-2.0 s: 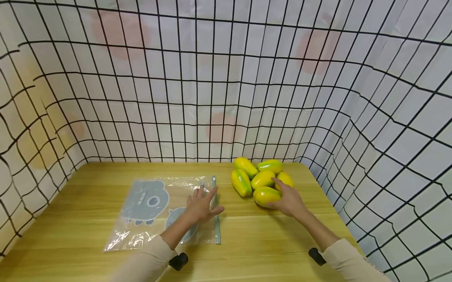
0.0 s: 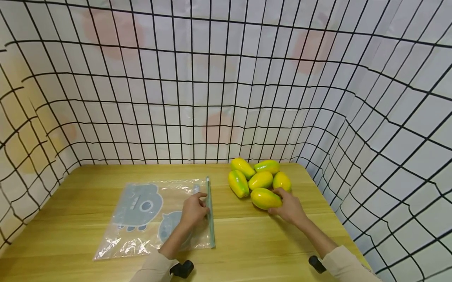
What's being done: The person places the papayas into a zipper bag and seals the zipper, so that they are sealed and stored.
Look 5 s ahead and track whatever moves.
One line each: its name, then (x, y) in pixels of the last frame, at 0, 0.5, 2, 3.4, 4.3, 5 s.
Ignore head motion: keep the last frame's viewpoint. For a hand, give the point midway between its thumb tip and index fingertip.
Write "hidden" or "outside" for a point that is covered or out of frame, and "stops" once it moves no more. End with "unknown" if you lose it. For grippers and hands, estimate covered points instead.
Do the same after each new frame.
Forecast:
clear zipper bag with blue cartoon print: (159, 217) (160, 215) (159, 210) (160, 208) stops
yellow-green papaya: (266, 199) (266, 199) (262, 188) (217, 186) (215, 196) (210, 198)
left hand: (210, 202) (209, 198) (205, 192) (203, 190) (201, 186) (200, 186)
right hand: (274, 200) (274, 200) (269, 188) (226, 184) (221, 193) (213, 194)

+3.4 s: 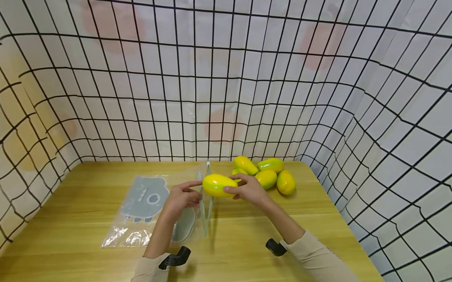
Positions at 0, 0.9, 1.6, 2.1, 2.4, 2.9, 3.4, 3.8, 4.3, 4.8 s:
clear zipper bag with blue cartoon print: (162, 208) (162, 207) (163, 206) (163, 206) (165, 204) (171, 202) (170, 202) (169, 202) (166, 202) (166, 199)
yellow-green papaya: (220, 186) (218, 195) (213, 197) (210, 197) (209, 199) (214, 200) (214, 201) (210, 198) (207, 195) (202, 194)
left hand: (205, 189) (203, 185) (203, 185) (200, 185) (195, 184) (190, 187) (193, 190) (196, 190) (197, 190) (199, 190)
right hand: (229, 183) (224, 192) (215, 194) (213, 194) (216, 195) (221, 196) (222, 197) (221, 197) (214, 194) (210, 193)

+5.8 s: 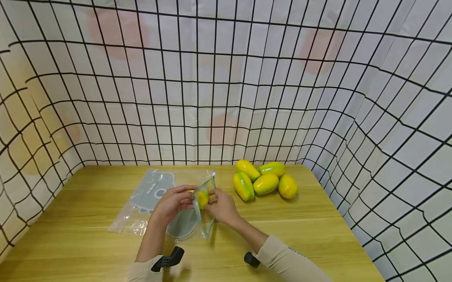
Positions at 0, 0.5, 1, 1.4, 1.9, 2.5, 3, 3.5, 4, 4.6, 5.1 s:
yellow-green papaya: (244, 186) (244, 186) (244, 186) (244, 186) (243, 186) (244, 186) (243, 186) (242, 186) (240, 186) (236, 187) (229, 191)
right hand: (209, 200) (216, 198) (240, 189) (251, 189) (251, 189) (250, 188) (250, 187) (250, 187) (248, 187) (244, 187) (238, 191)

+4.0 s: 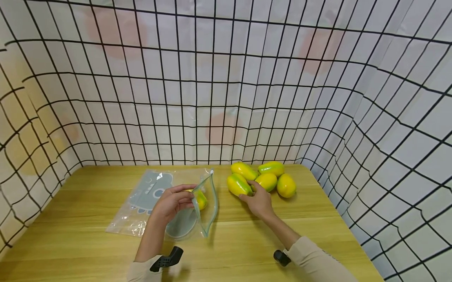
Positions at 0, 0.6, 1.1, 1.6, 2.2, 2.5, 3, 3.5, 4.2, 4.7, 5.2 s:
yellow-green papaya: (239, 186) (236, 186) (228, 190) (221, 201) (215, 209) (211, 210) (207, 213) (204, 216) (201, 216) (197, 216) (194, 217)
right hand: (247, 187) (243, 187) (237, 191) (231, 199) (224, 205) (222, 206) (218, 209) (215, 212) (212, 211) stops

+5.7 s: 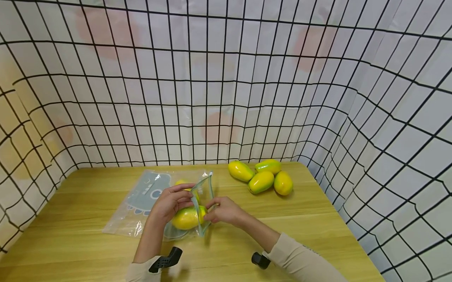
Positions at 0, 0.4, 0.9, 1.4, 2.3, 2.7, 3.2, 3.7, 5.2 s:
right hand: (207, 213) (206, 214) (203, 214) (203, 214) (240, 188) (261, 181) (282, 175) (287, 177) (286, 180)

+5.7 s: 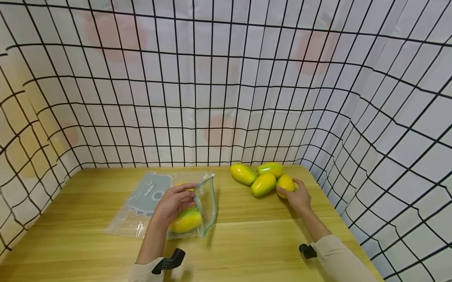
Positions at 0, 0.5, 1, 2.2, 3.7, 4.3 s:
yellow-green papaya: (286, 186) (289, 182) (289, 174) (245, 184) (213, 199) (212, 200)
right hand: (289, 183) (292, 180) (291, 172) (249, 183) (215, 197) (213, 197)

